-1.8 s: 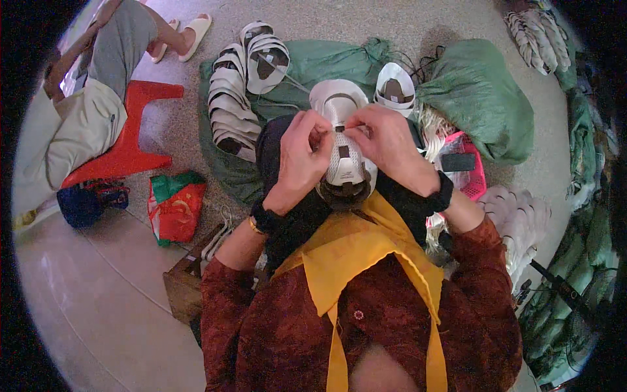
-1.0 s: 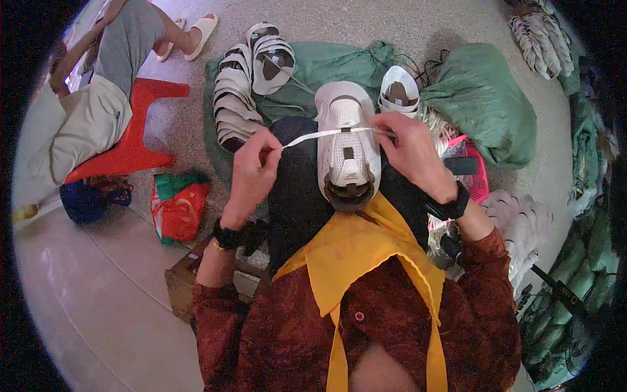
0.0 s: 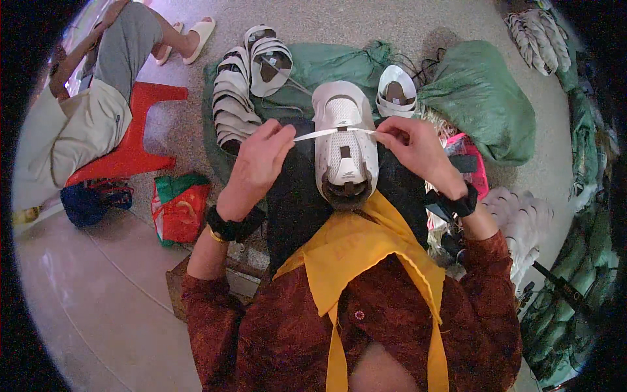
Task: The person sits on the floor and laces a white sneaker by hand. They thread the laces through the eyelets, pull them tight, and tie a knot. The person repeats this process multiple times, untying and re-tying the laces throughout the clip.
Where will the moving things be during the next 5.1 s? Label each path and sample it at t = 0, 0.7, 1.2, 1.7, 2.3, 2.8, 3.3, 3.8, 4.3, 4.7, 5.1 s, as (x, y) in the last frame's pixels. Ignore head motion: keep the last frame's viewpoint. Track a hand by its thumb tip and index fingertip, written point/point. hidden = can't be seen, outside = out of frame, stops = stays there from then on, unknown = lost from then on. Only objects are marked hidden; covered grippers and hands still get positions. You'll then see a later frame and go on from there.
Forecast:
left hand: (289, 142)/(287, 137) (210, 160)/(208, 154) (155, 181)/(150, 179) (140, 195)/(138, 195) (151, 200)/(149, 202) (151, 200)/(150, 203) (149, 197)/(148, 200) (140, 195)/(137, 196) (127, 189)/(126, 192) (237, 196)/(236, 201) (300, 167)/(297, 169)
right hand: (382, 138)/(381, 133) (439, 141)/(439, 136) (504, 147)/(501, 138) (480, 146)/(478, 137) (393, 156)/(392, 151) (465, 134)/(464, 129) (526, 181)/(524, 177) (542, 195)/(540, 191) (546, 165)/(542, 167) (453, 160)/(444, 160) (381, 132)/(378, 127)

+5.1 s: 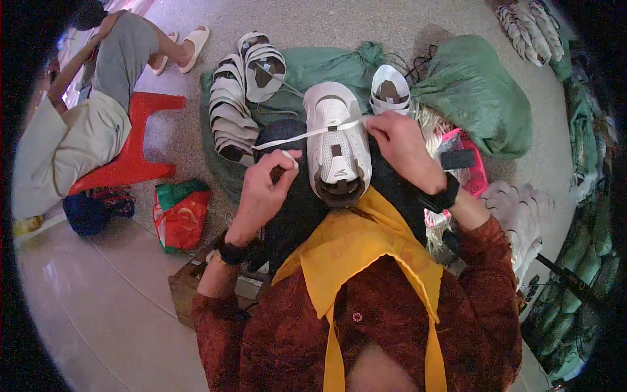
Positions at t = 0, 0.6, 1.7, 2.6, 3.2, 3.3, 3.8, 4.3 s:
left hand: (294, 169)/(291, 171) (308, 142)/(303, 141) (315, 131)/(307, 131) (337, 136)/(314, 130) (341, 137)/(317, 127) (340, 138)/(317, 126) (326, 146)/(314, 131) (321, 145)/(315, 124)
right hand: (372, 130)/(369, 125) (354, 123)/(357, 121) (349, 125)/(358, 126) (353, 141)/(351, 120) (357, 135)/(357, 129) (356, 135)/(355, 127) (353, 138)/(350, 129) (331, 139)/(332, 132)

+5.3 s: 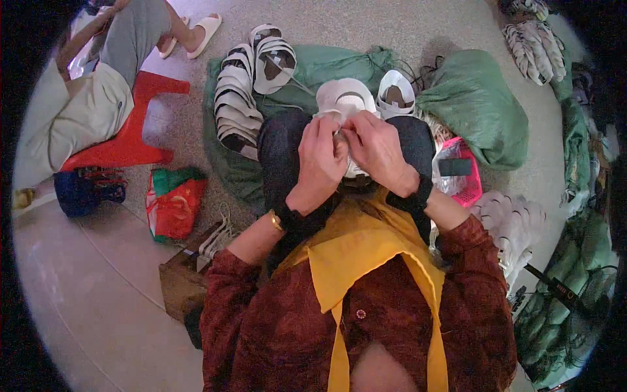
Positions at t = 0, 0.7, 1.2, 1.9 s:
white flat shoelace: (338, 118) (377, 154) (395, 127) (386, 108)
left hand: (336, 137)/(336, 126) (345, 138)/(343, 130) (379, 138)/(376, 137) (381, 128)/(377, 124)
right hand: (348, 131)/(349, 124) (413, 195)/(420, 194) (425, 122)/(417, 113) (409, 99)/(400, 88)

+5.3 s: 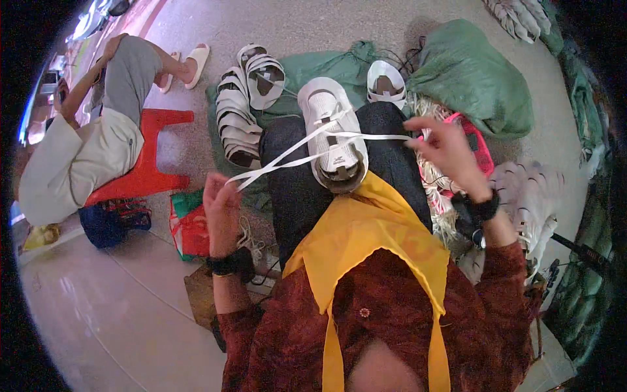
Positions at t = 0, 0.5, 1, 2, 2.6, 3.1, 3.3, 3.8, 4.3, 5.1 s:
left hand: (231, 182)/(224, 185) (235, 202)/(231, 203) (314, 129)/(308, 127) (319, 125)/(315, 127) (318, 127)/(314, 131) (319, 129)/(312, 134) (319, 131)/(314, 134) (321, 133)/(313, 135) (317, 125)/(311, 124) (312, 129)/(312, 124)
right hand: (412, 141)/(411, 125) (354, 116)/(353, 104) (346, 120)/(342, 120) (345, 116)/(341, 110) (342, 112)/(337, 112) (338, 106)/(335, 109) (337, 108)/(335, 110) (338, 114)/(339, 112) (355, 137)/(359, 126) (387, 137)/(388, 133)

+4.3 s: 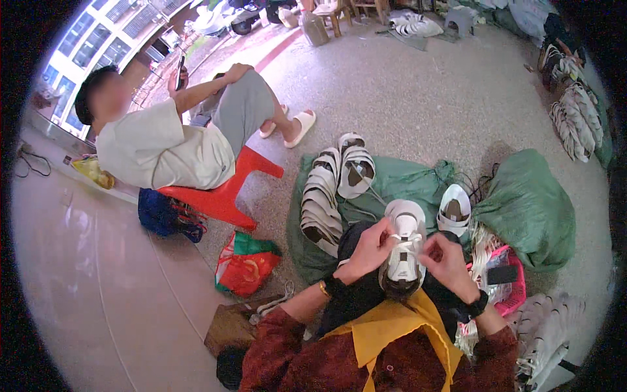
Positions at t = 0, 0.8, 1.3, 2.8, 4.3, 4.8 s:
left hand: (395, 237)/(390, 235) (389, 239)/(391, 235) (393, 244)/(390, 241) (370, 252)/(365, 251) (223, 250)/(221, 250) (252, 239)/(251, 241)
right hand: (420, 256)/(427, 248) (444, 264)/(447, 261) (441, 263)/(444, 256) (434, 256)/(433, 252) (551, 266)/(550, 270) (524, 239)/(519, 237)

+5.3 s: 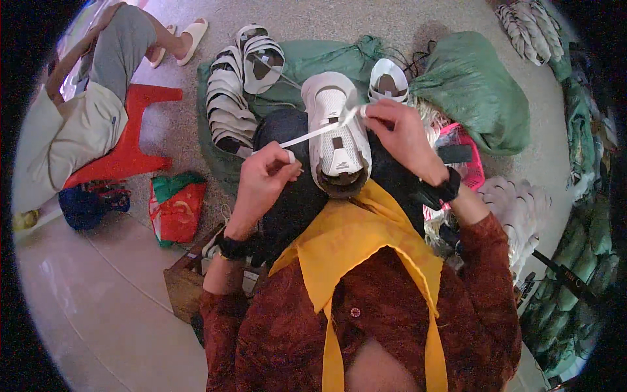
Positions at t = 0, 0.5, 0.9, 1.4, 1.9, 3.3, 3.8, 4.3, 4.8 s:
white flat shoelace: (333, 126) (335, 126) (334, 126) (335, 126) (332, 126) (331, 125) (325, 125) (277, 132) (350, 120)
left hand: (296, 163)/(292, 164) (305, 142)/(301, 142) (309, 132)/(299, 134) (313, 129)/(304, 132) (320, 133)/(318, 133) (324, 143)/(316, 133) (318, 146)/(318, 135) stops
right hand: (371, 123)/(368, 116) (362, 121)/(359, 117) (356, 121)/(362, 122) (358, 122)/(362, 122) (358, 124)/(361, 122) (366, 134)/(366, 125) (359, 137)/(353, 126) (333, 138)/(330, 130) (417, 103)/(411, 110)

